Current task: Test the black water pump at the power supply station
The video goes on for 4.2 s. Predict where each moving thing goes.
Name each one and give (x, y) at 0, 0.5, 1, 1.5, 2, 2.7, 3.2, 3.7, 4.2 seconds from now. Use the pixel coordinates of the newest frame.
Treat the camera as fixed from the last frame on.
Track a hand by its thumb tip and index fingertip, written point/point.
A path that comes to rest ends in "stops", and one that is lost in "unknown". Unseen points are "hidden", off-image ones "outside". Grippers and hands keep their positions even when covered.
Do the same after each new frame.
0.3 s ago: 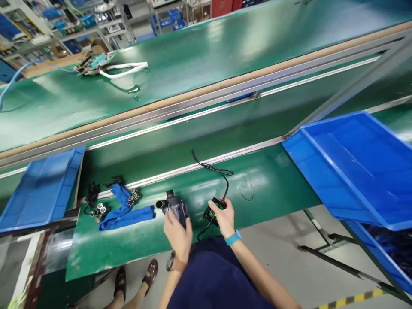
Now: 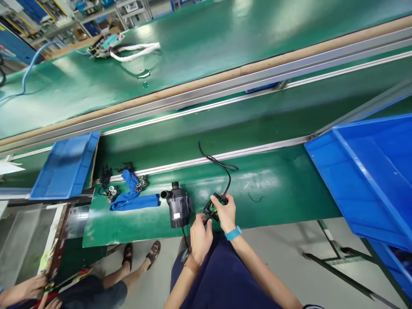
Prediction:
black controller box with green circuit board: (214, 207) (212, 209) (213, 209) (213, 209) (212, 208) (210, 206) (211, 209) (208, 212) (205, 212)
left hand: (209, 219)/(207, 217) (207, 220)/(209, 226) (209, 222)/(211, 227) (208, 221)/(211, 228) (209, 221)/(209, 233) (212, 218)/(207, 221) (213, 214)/(209, 214) (213, 217)/(208, 218) (207, 215)/(204, 222)
right hand: (212, 195)/(220, 195) (219, 194)/(219, 200) (220, 195)/(220, 200) (219, 194)/(219, 200) (218, 193)/(219, 199) (217, 193)/(218, 198) (209, 213)/(214, 199) (208, 215)/(213, 209) (207, 218)/(207, 211)

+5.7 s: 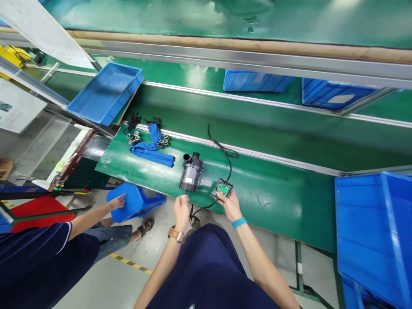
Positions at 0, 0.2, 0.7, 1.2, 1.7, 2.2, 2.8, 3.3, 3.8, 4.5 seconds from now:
black controller box with green circuit board: (223, 190) (231, 185) (225, 184) (225, 184) (225, 184) (225, 184) (225, 184) (225, 184) (225, 184) (208, 221)
black pump cable: (193, 213) (193, 213) (191, 228) (198, 247) (180, 224) (177, 200) (189, 218) (194, 227) (180, 222) (186, 224)
left hand: (184, 194)/(187, 197) (180, 199)/(178, 198) (189, 217)/(186, 223) (198, 249)/(196, 228) (184, 218)/(186, 212) (174, 187)/(174, 193) (180, 208)/(185, 218) (197, 244)/(192, 228) (189, 213)/(185, 224) (185, 205)/(185, 216)
right hand: (217, 192)/(223, 189) (225, 186)/(230, 184) (216, 213)/(211, 222) (195, 225)/(189, 236) (247, 202)/(245, 200) (238, 188)/(236, 189) (190, 203)/(193, 215) (186, 216)/(193, 224) (203, 203)/(205, 207) (203, 204)/(201, 207)

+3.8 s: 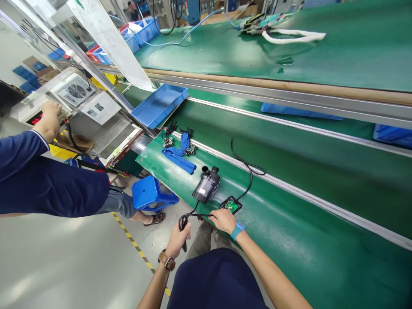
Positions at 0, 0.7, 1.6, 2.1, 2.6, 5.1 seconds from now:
black controller box with green circuit board: (231, 205) (210, 236) (194, 238) (187, 240) (189, 246) hidden
black pump cable: (184, 225) (188, 229) (189, 231) (183, 223) (184, 229) (205, 241)
left hand: (193, 220)/(188, 229) (192, 212)/(189, 222) (197, 241)/(194, 230) (190, 237)/(192, 230) (187, 240)/(189, 229) (215, 237)/(207, 242)
right hand: (211, 217)/(212, 222) (209, 218)/(207, 220) (184, 233)/(188, 232) (184, 236)/(190, 235) (184, 233)/(186, 232) (213, 236)/(207, 234)

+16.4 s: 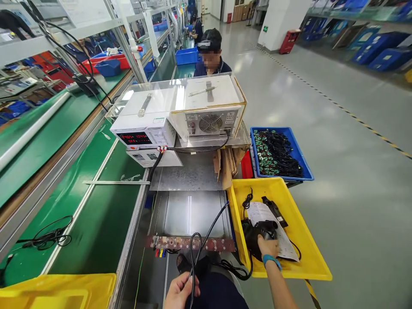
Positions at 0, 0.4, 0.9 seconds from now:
black pump cable: (194, 257) (179, 261) (157, 257)
left hand: (192, 274)/(197, 288) (181, 274)/(182, 274) (143, 233)/(153, 232)

